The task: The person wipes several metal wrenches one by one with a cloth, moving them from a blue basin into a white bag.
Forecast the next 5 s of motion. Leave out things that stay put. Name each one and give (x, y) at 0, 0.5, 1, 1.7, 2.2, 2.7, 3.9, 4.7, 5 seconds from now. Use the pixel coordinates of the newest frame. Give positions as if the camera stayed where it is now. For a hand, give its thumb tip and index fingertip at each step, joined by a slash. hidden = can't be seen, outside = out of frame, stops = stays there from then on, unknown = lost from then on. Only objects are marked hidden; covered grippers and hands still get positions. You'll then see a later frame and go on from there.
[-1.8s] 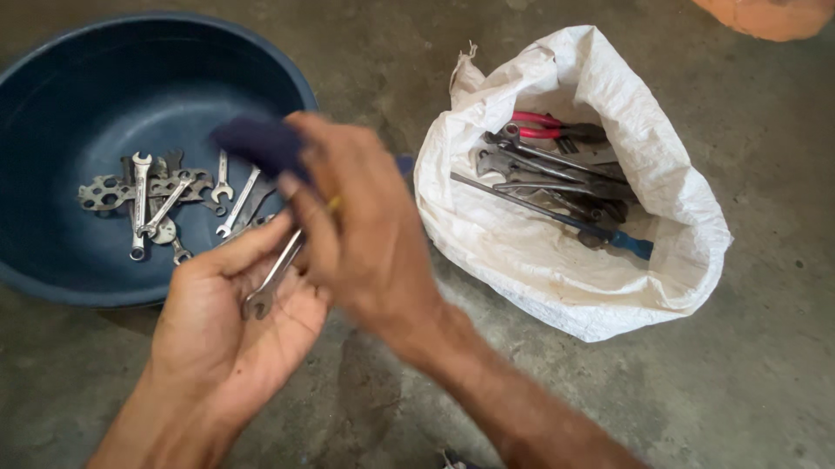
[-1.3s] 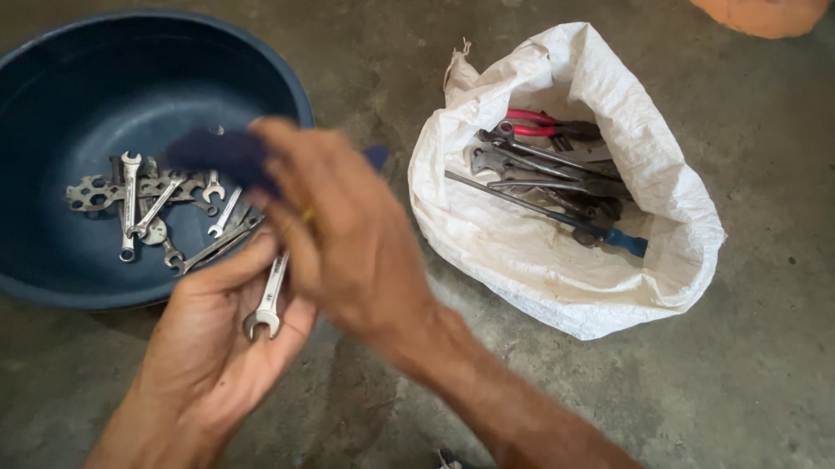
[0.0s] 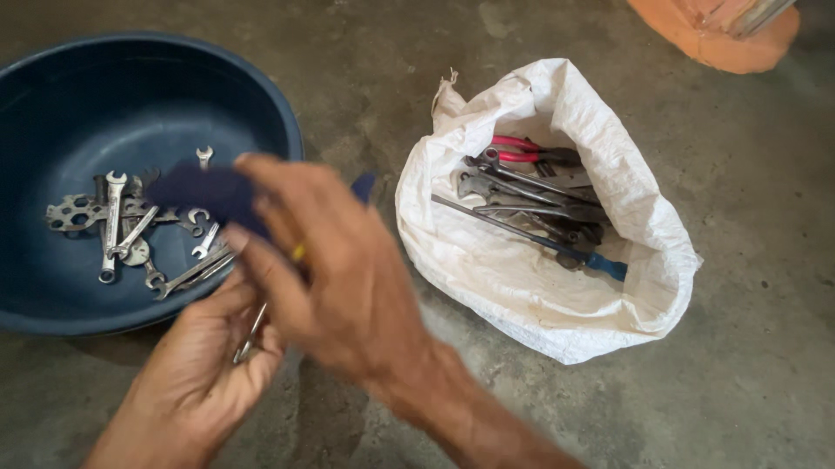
navy and tan patterned cloth: (215, 195) (215, 188) (262, 191) (200, 273) (208, 223) (209, 209) (288, 319) stops
medium silver open-ended wrench: (253, 331) (262, 310) (266, 319) (271, 344) (276, 363) (230, 323) (135, 315) (105, 233) (97, 212)
left hand: (261, 282)/(275, 252) (255, 265)/(276, 232) (258, 268)/(264, 253) (173, 235)/(211, 209) (200, 256)/(249, 229) (218, 271)/(243, 266) (103, 264)/(152, 248) (87, 191)/(145, 213) (96, 203)/(123, 218)
right hand: (242, 254)/(258, 182) (249, 241)/(264, 165) (263, 206)/(282, 153) (191, 315)/(190, 230) (220, 265)/(216, 201) (219, 255)/(225, 185) (168, 323)/(184, 252) (96, 267)/(111, 250) (95, 284)/(85, 243)

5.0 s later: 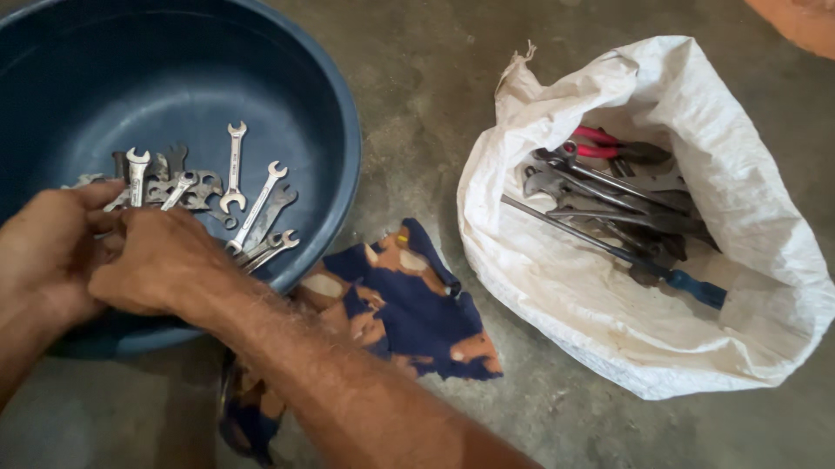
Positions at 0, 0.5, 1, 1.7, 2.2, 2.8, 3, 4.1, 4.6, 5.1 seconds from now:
navy and tan patterned cloth: (385, 313) (385, 313) (385, 313) (385, 313) (385, 313) (385, 313) (385, 313) (358, 368) (307, 309) (280, 250)
medium silver open-ended wrench: (115, 203) (142, 218) (175, 273) stops
large silver open-ended wrench: (235, 167) (235, 167) (235, 167) (248, 177) (245, 165) (177, 145) (184, 199) (279, 435) outside outside
left hand: (111, 187)/(143, 204) (135, 206)/(147, 212) (253, 195)/(252, 140) (232, 181)/(228, 181) (225, 196)/(223, 185) (186, 131)/(196, 141) (201, 144)/(222, 151) (273, 341)/(272, 275) (238, 321)/(313, 307) (140, 287)/(270, 241)
right hand: (114, 293)/(99, 237) (147, 273)/(143, 228) (267, 176)/(271, 140) (266, 186)/(272, 160) (254, 183)/(262, 147) (266, 177)/(254, 137) (292, 197)/(279, 186) (346, 361)/(340, 351) (307, 361)/(301, 290) (328, 297)/(354, 282)

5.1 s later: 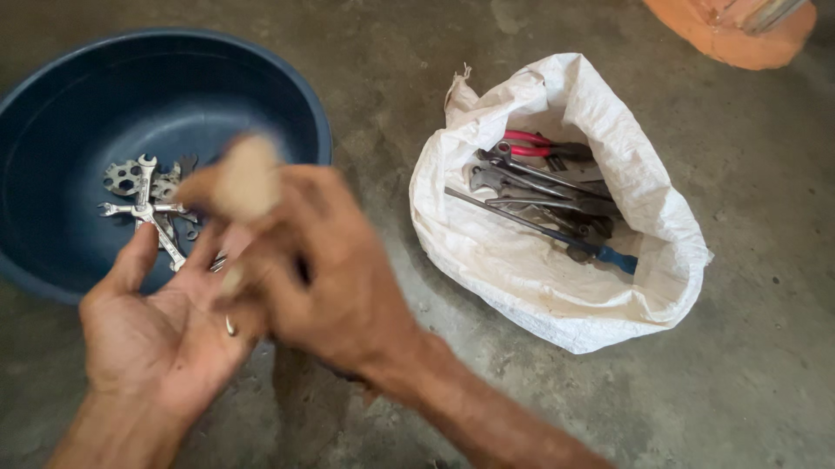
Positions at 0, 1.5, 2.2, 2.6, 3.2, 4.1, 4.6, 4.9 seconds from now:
navy and tan patterned cloth: (248, 202) (269, 191) (250, 177) (226, 210) (201, 187) (292, 249) (209, 221) (274, 203)
large silver open-ended wrench: (232, 319) (276, 324) (271, 322) (256, 343) (260, 325) (266, 300) (254, 326) (272, 304)
left hand: (150, 222)/(243, 201) (263, 268)/(289, 233) (254, 254)/(280, 231) (255, 248)/(280, 231) (271, 300)/(325, 293) (249, 271)/(271, 236) (197, 261)/(245, 224) (225, 255)/(273, 221)
right hand: (275, 219)/(298, 217) (243, 190)/(254, 169) (253, 209)/(259, 147) (233, 255)/(229, 198) (223, 132)/(236, 56) (288, 178)/(301, 112) (211, 267)/(205, 191) (265, 203)/(255, 143)

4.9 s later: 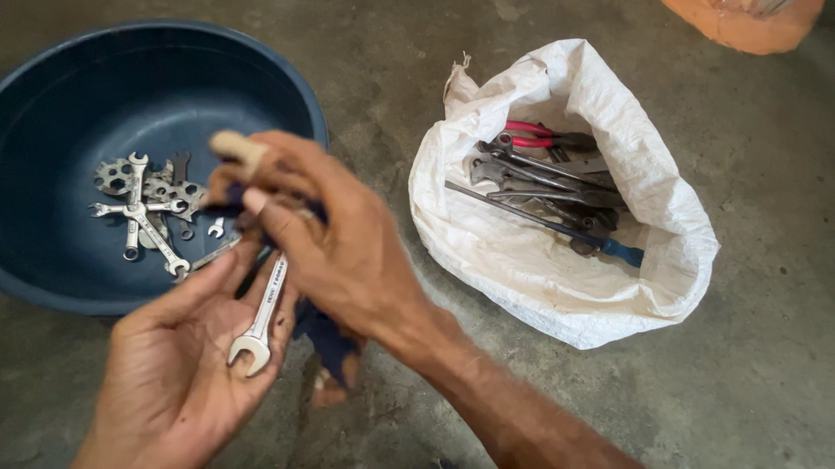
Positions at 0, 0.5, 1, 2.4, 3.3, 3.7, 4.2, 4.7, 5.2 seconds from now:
navy and tan patterned cloth: (267, 202) (225, 266) (272, 246) (210, 233) (233, 242) (217, 234) (271, 196) (268, 236) (193, 260)
large silver open-ended wrench: (267, 306) (275, 289) (282, 273) hidden (279, 357) (183, 316) (233, 297) (234, 307) (204, 349)
left hand: (218, 256)/(267, 220) (174, 252)/(225, 220) (243, 257)/(293, 233) (206, 266)/(247, 251) (215, 262)/(247, 235) (205, 259)/(229, 236) (206, 246)/(250, 229) (184, 235)/(258, 228) (151, 233)/(215, 212)
right hand: (257, 201)/(245, 139) (196, 255)/(207, 196) (264, 184)/(267, 131) (188, 223)/(201, 138) (218, 242)/(209, 177) (229, 243)/(234, 180) (271, 187)/(267, 135) (245, 221)/(245, 164) (188, 300)/(182, 260)

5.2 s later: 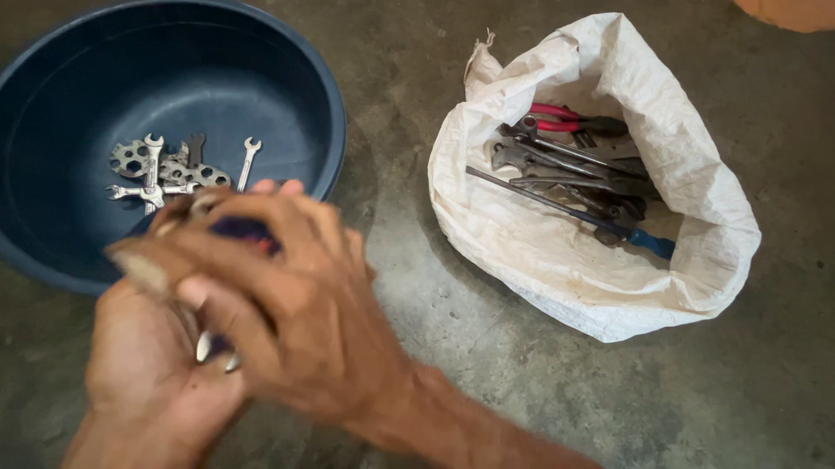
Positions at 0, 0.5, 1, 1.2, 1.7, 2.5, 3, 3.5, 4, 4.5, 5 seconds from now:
navy and tan patterned cloth: (202, 248) (204, 284) (202, 279) (254, 241) (237, 244) (254, 299) (268, 265) (312, 230) (329, 310) stops
large silver open-ended wrench: (215, 339) (247, 235) (259, 302) hidden hidden (247, 370) (249, 369) hidden (183, 254) (175, 199) (172, 176)
left hand: (160, 218)/(225, 197) (152, 220)/(243, 205) (148, 219)/(249, 212) (166, 216)/(290, 209) (157, 209)/(280, 199) (247, 235)/(280, 220) (239, 240)/(290, 224) (161, 218)/(296, 208) (95, 211)/(199, 194) (132, 177)/(215, 185) (171, 190)/(185, 190)
right hand: (198, 290)/(191, 247) (182, 307)/(192, 254) (199, 280)/(205, 218) (232, 221)/(245, 178) (220, 241)/(235, 192) (222, 263)/(241, 218) (230, 235)/(232, 194) (298, 193)/(308, 153) (255, 259)/(282, 217) (165, 218)/(183, 194) (187, 209)/(194, 210)

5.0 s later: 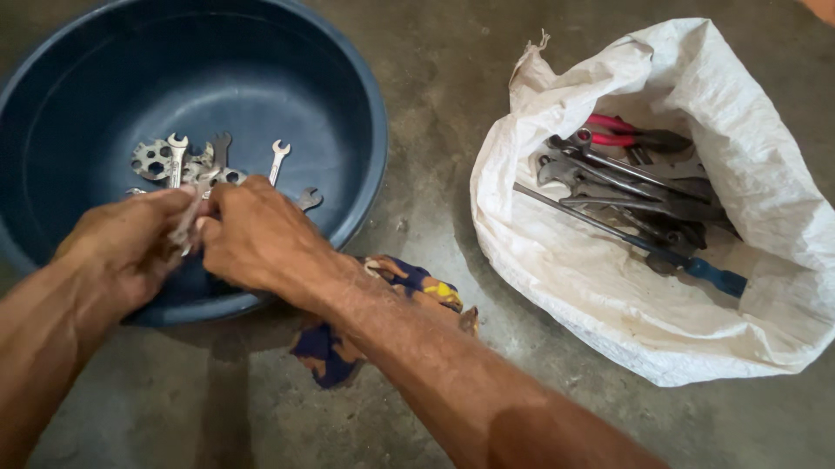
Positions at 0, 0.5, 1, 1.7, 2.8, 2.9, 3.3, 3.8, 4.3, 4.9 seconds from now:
navy and tan patterned cloth: (385, 306) (385, 306) (385, 306) (385, 306) (385, 306) (385, 306) (385, 306) (385, 306) (384, 368) (405, 372)
large silver open-ended wrench: (192, 215) (196, 182) (209, 236) stops
slim silver open-ended wrench: (277, 164) (277, 164) (277, 164) (277, 164) hidden hidden (264, 93) (280, 284) (274, 361) (275, 366)
left hand: (185, 198)/(201, 197) (193, 212)/(174, 198) (255, 156)/(236, 105) (261, 186)/(260, 151) (273, 181)/(274, 161) (276, 183)/(276, 166) (270, 138)/(283, 132) (293, 258)/(284, 184) (280, 312)/(277, 248) (271, 319)/(267, 242)
right hand: (204, 229)/(211, 226) (265, 193)/(263, 130) (272, 152)/(287, 88) (253, 180)/(287, 142) (271, 148)/(323, 124) (267, 148)/(316, 121) (279, 102)/(288, 67) (330, 197)/(316, 177) (356, 286)/(344, 279) (371, 328)/(353, 289)

